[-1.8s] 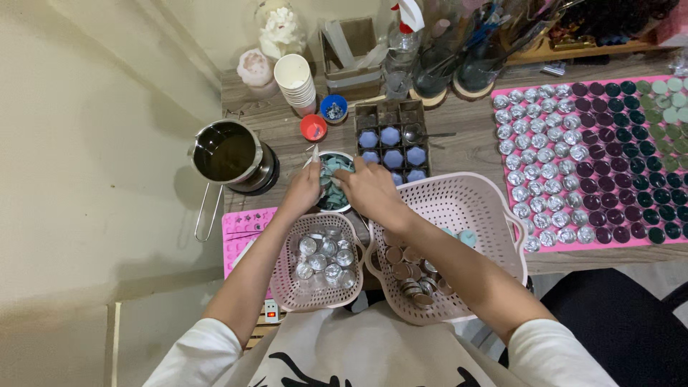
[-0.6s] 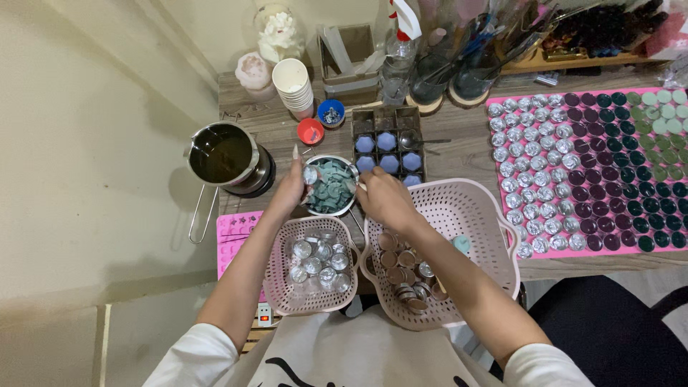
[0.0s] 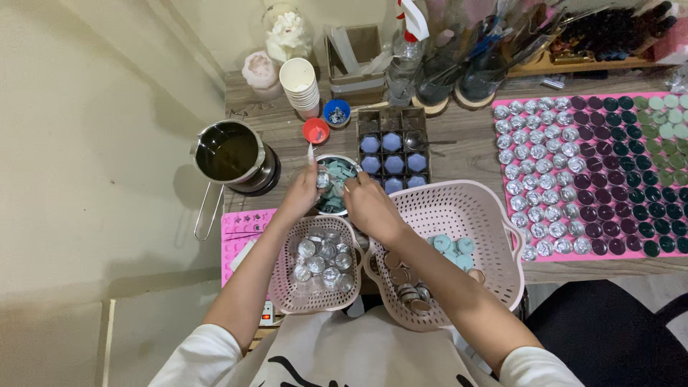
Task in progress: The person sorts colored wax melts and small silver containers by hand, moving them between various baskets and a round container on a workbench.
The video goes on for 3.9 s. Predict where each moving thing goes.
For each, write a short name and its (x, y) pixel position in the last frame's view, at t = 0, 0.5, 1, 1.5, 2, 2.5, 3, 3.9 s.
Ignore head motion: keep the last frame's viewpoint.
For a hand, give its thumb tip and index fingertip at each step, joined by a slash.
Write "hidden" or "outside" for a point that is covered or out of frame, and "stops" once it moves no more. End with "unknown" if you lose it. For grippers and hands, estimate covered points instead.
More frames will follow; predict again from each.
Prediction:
small pale-handled craft knife: (346, 188) (356, 189) (365, 190) (453, 214) (463, 223) (489, 227) (504, 240) (400, 191)
left hand: (311, 161)/(326, 179) (314, 161)/(316, 175) (320, 170)/(316, 163) (325, 240)/(318, 222) (351, 223)/(343, 206) (439, 249)/(439, 231) (464, 241)/(461, 227) (374, 210)/(385, 195)
right hand: (344, 194)/(347, 190) (346, 195)/(347, 188) (368, 195)/(362, 184) (447, 241)/(460, 226) (448, 233)/(462, 227) (486, 243)/(496, 233) (504, 258)/(512, 250) (400, 198)/(404, 198)

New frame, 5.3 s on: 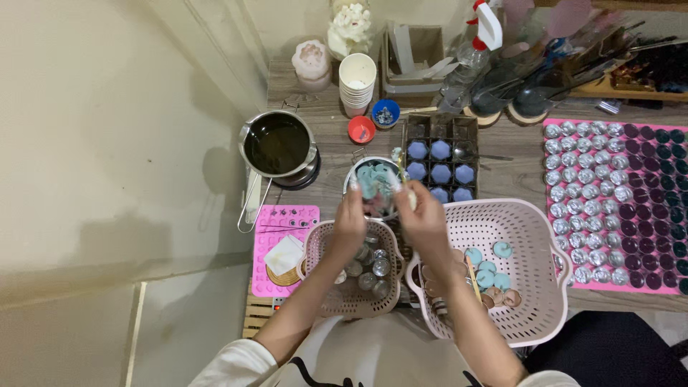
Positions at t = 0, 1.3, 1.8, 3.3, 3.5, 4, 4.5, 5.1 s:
small pale-handled craft knife: (406, 185) (378, 194) (375, 199) (382, 197) (383, 197) (384, 198) (385, 194) (391, 193)
left hand: (355, 186)/(377, 188) (364, 170)/(381, 169) (366, 174)/(379, 174) (363, 170)/(379, 175) (362, 170)/(381, 176) (362, 168)/(377, 177) (358, 169)/(374, 175) (363, 168)/(375, 169)
right hand: (397, 192)/(393, 198) (385, 206)/(381, 217) (379, 203)/(374, 217) (389, 203)/(388, 208) (389, 203)/(390, 208) (390, 206)/(393, 206) (392, 205)/(394, 202) (400, 201)/(399, 197)

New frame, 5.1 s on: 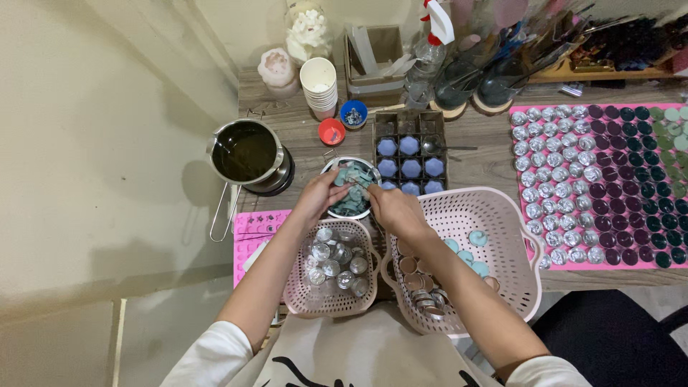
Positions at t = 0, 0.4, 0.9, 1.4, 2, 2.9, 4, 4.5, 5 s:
small pale-handled craft knife: (362, 189) (362, 183) (358, 185) (360, 189) (365, 188) (346, 192) (362, 195) (485, 236) (475, 247)
teal wax tealight in silver tin: (340, 177) (341, 172) (340, 173) (339, 174) (322, 172) (333, 177) (317, 186) hidden hidden
left hand: (335, 168)/(347, 169) (334, 169)/(346, 165) (332, 163)/(348, 165) (336, 169)/(342, 160) (314, 164)/(327, 164) (323, 171)/(334, 166) (317, 182)/(316, 181) (338, 226)/(338, 213) (357, 210)/(353, 192)
right hand: (371, 196)/(371, 193) (372, 193)/(371, 201) (361, 190)/(359, 202) (367, 194)/(362, 211) (368, 189)/(369, 184) (356, 198)/(353, 195) (370, 199)/(368, 194) (484, 242)/(495, 241) (471, 264)/(485, 251)

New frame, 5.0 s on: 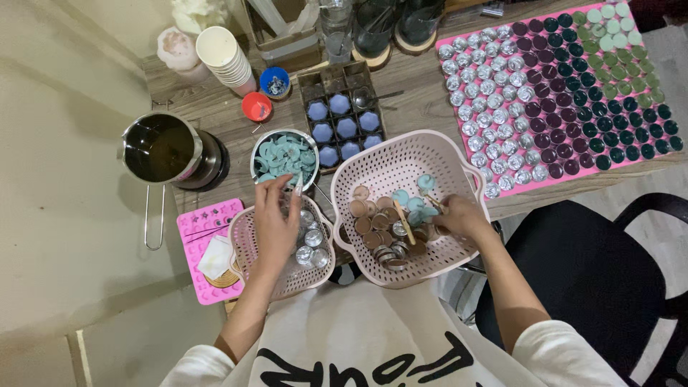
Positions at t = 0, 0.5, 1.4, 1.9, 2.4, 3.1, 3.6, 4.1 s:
small pale-handled craft knife: (435, 202) (440, 189) (304, 189) (285, 193) (284, 197) (289, 188) (289, 176) (311, 171)
left hand: (297, 193)/(289, 175) (329, 193)/(329, 182) (256, 171)/(273, 159) (251, 166)/(274, 156) (254, 156)/(272, 149) (268, 158)/(279, 155) (264, 159)/(279, 149) (262, 157)/(272, 150)
right hand: (433, 220)/(445, 204) (433, 197)/(439, 199) (301, 194)/(307, 183) (295, 200)/(299, 211) (285, 193)/(282, 205) (290, 182)/(287, 194) (297, 181)/(299, 184) (314, 177)/(321, 174)

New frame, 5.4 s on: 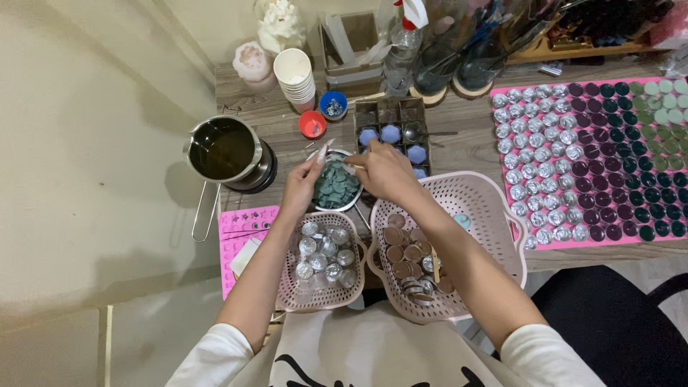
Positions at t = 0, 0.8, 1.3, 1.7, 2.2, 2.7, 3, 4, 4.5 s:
small pale-handled craft knife: (346, 160) (351, 157) (358, 156) (366, 191) (430, 196) (528, 212) (507, 219) (499, 224) (413, 201)
teal wax tealight in silver tin: (321, 164) (330, 165) (324, 162) (314, 186) hidden hidden hidden hidden hidden
teal wax tealight in silver tin: (461, 221) (461, 221) (461, 221) (461, 221) (461, 221) (461, 221) (461, 221) (466, 215) (334, 178)
left hand: (321, 158)/(327, 151) (323, 156)/(335, 149) (322, 155)/(329, 151) (299, 183)/(313, 181) (337, 235)/(330, 217) (456, 229)/(452, 211) (459, 229)/(459, 203) (463, 218)/(463, 206) (320, 173)/(332, 164)
right hand: (360, 173)/(347, 162) (359, 159)/(355, 156) (366, 157)/(363, 150) (375, 191)/(366, 179) (426, 200)/(422, 184) (535, 226)/(534, 211) (516, 239)/(514, 223) (512, 243)/(508, 227) (424, 218)/(418, 212)

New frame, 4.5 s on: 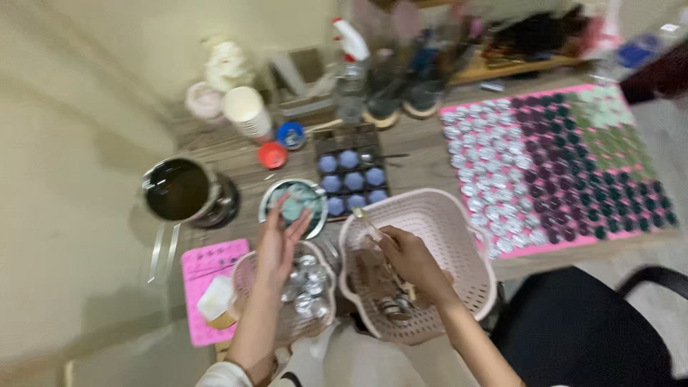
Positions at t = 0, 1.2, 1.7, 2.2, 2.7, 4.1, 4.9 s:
small pale-handled craft knife: (369, 225) (294, 235) (294, 231) (301, 221) (298, 221) (294, 215) (291, 220)
left hand: (275, 205)/(288, 195) (274, 208)/(288, 204) (279, 207)/(291, 203) (284, 199)/(299, 195) (281, 196)/(299, 199) (267, 196)/(290, 196) (264, 195)/(284, 193)
right hand: (380, 240)/(376, 235) (299, 236)/(299, 248) (298, 233)/(300, 241) (309, 226)/(308, 231) (305, 227)/(304, 227) (301, 222)/(306, 220) (292, 222)/(294, 239)

